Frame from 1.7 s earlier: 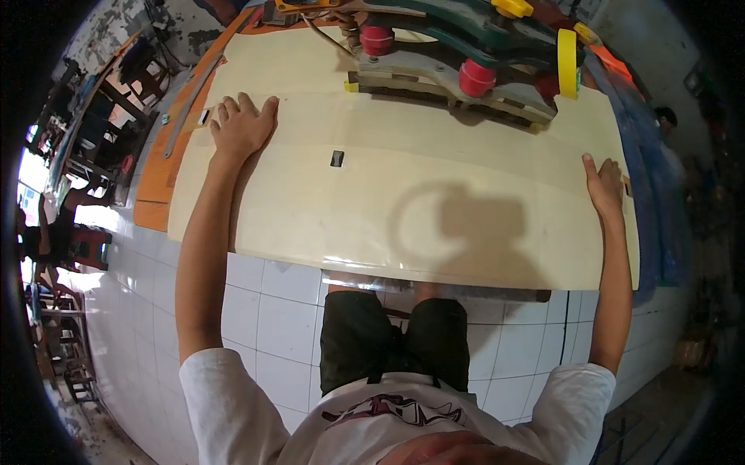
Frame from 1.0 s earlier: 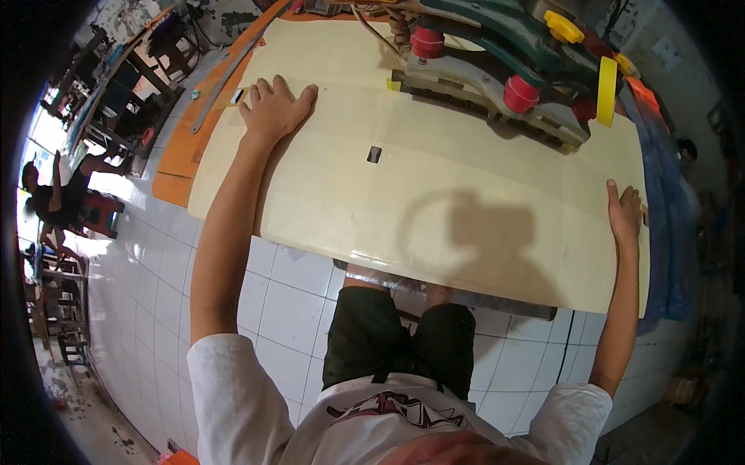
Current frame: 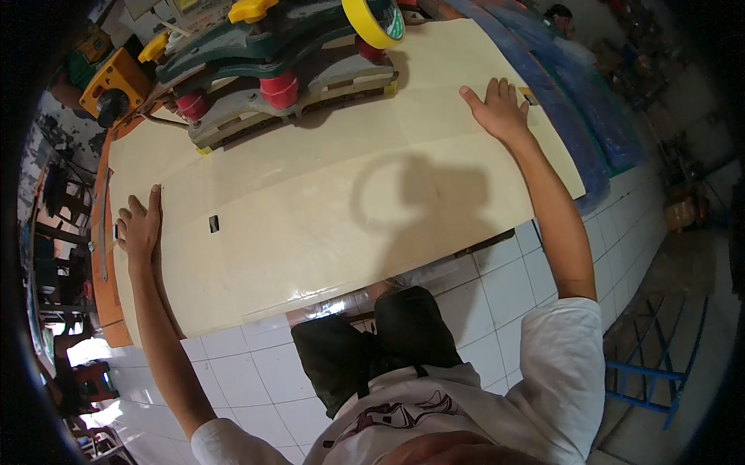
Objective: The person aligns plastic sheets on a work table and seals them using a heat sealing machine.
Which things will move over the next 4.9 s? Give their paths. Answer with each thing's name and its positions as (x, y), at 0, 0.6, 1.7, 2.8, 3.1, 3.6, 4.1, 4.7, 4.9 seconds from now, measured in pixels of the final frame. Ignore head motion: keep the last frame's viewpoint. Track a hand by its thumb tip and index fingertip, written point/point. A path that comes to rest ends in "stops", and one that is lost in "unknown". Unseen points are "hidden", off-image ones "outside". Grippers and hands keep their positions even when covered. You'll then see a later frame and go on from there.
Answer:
large clear plastic sheet: (332, 215) (322, 218) (302, 212) (326, 210) (326, 212) (301, 217) (302, 216) (322, 207) (322, 205)

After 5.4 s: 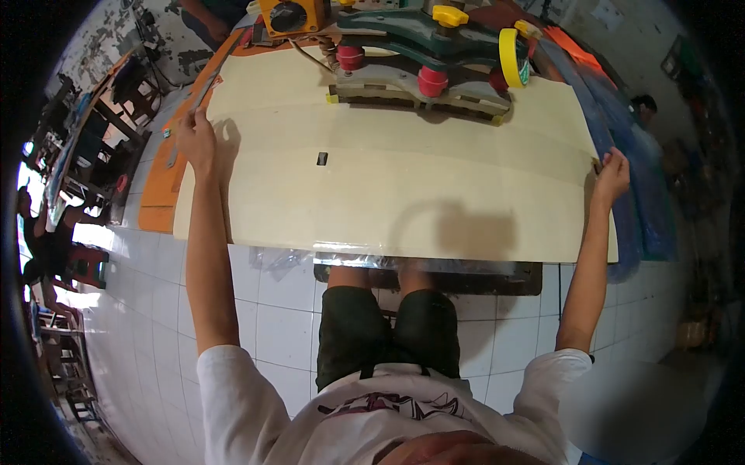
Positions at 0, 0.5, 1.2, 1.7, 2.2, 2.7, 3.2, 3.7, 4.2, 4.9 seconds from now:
large clear plastic sheet: (398, 186) (398, 186) (398, 186) (398, 186) (398, 186) (402, 188) (399, 184) (405, 187) (405, 190) (425, 202)
narrow clear plastic strip: hidden hidden hidden hidden hidden (422, 112) (492, 202) hidden hidden hidden
left hand: (200, 108)/(201, 111) (183, 116)/(188, 118) (179, 119)/(183, 118) (178, 118)/(182, 118) (216, 107)/(217, 106) (258, 119)/(258, 113) (268, 125)/(265, 118) (279, 130)/(269, 113) (315, 132)/(304, 101) (306, 118)/(306, 115)
right hand: (614, 151)/(609, 146) (637, 172)/(631, 165) (638, 175)/(630, 166) (636, 173)/(629, 166) (586, 162)/(600, 171) (572, 170)/(591, 176) (607, 291)/(615, 284) (572, 160)/(586, 140) (510, 158)/(511, 132) (596, 186)/(596, 181)

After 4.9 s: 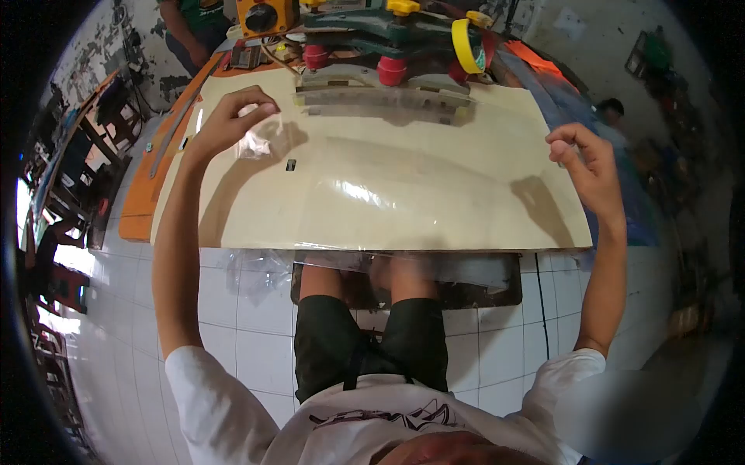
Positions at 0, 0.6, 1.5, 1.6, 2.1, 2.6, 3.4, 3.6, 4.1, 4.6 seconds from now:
large clear plastic sheet: (384, 180) (400, 167) (367, 181) (374, 195) (380, 232) (373, 225) (375, 199) (376, 198) (377, 195) (372, 190)
left hand: (274, 115)/(274, 115) (204, 93)/(199, 116) (237, 113)/(233, 126) (259, 135)/(254, 140) (285, 255)/(292, 204) (213, 182)/(209, 184) (389, 202)/(388, 162) (367, 209)/(361, 166) (294, 145)/(277, 122) (285, 125)/(271, 108)
right hand: (553, 144)/(554, 142) (609, 151)/(597, 164) (580, 141)/(576, 151) (556, 150)/(554, 157) (517, 256)/(510, 204) (572, 181)/(571, 181) (406, 203)/(404, 160) (431, 208)/(434, 169) (493, 149)/(502, 131) unknown

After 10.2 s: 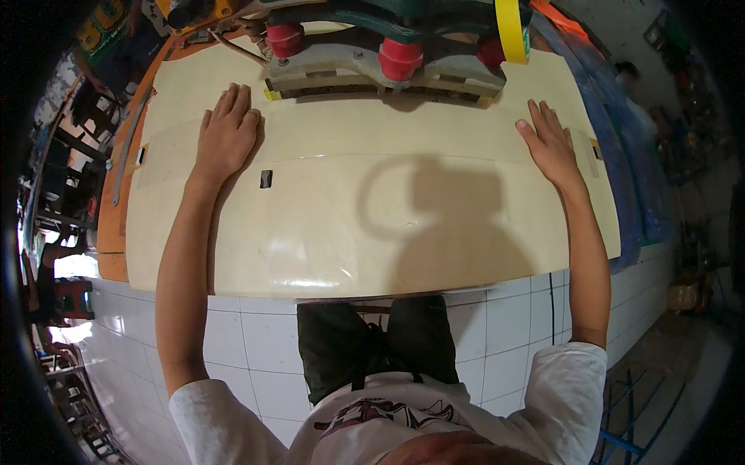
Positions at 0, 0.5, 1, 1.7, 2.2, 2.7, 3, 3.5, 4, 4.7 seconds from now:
left hand: (254, 118)/(249, 93) (250, 114)/(241, 89) (250, 116)/(240, 90) (249, 116)/(240, 91) (250, 115)/(240, 91) (212, 100)/(214, 88) (182, 101)/(188, 94) (187, 105)/(192, 98) (190, 106)/(195, 102) (192, 108)/(198, 104)

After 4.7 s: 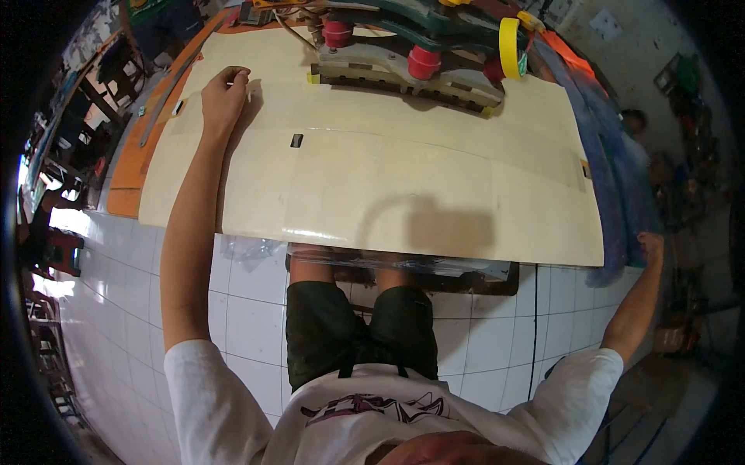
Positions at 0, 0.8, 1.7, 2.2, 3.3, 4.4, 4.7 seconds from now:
long transparent plastic strip: hidden hidden (624, 168) (621, 172) (623, 169) (617, 141) (466, 271)
left hand: (243, 72)/(246, 71) (243, 72)/(245, 73) (245, 74)/(246, 74) (246, 74)/(247, 75) (245, 77)/(248, 76) (260, 77)/(258, 74) (398, 314)/(407, 267)
right hand: (640, 235)/(640, 233) (641, 232)/(643, 238) (650, 217)/(648, 222) (645, 234)/(643, 230) (650, 230)/(648, 227) (647, 203)/(649, 194) (468, 305)/(474, 292)

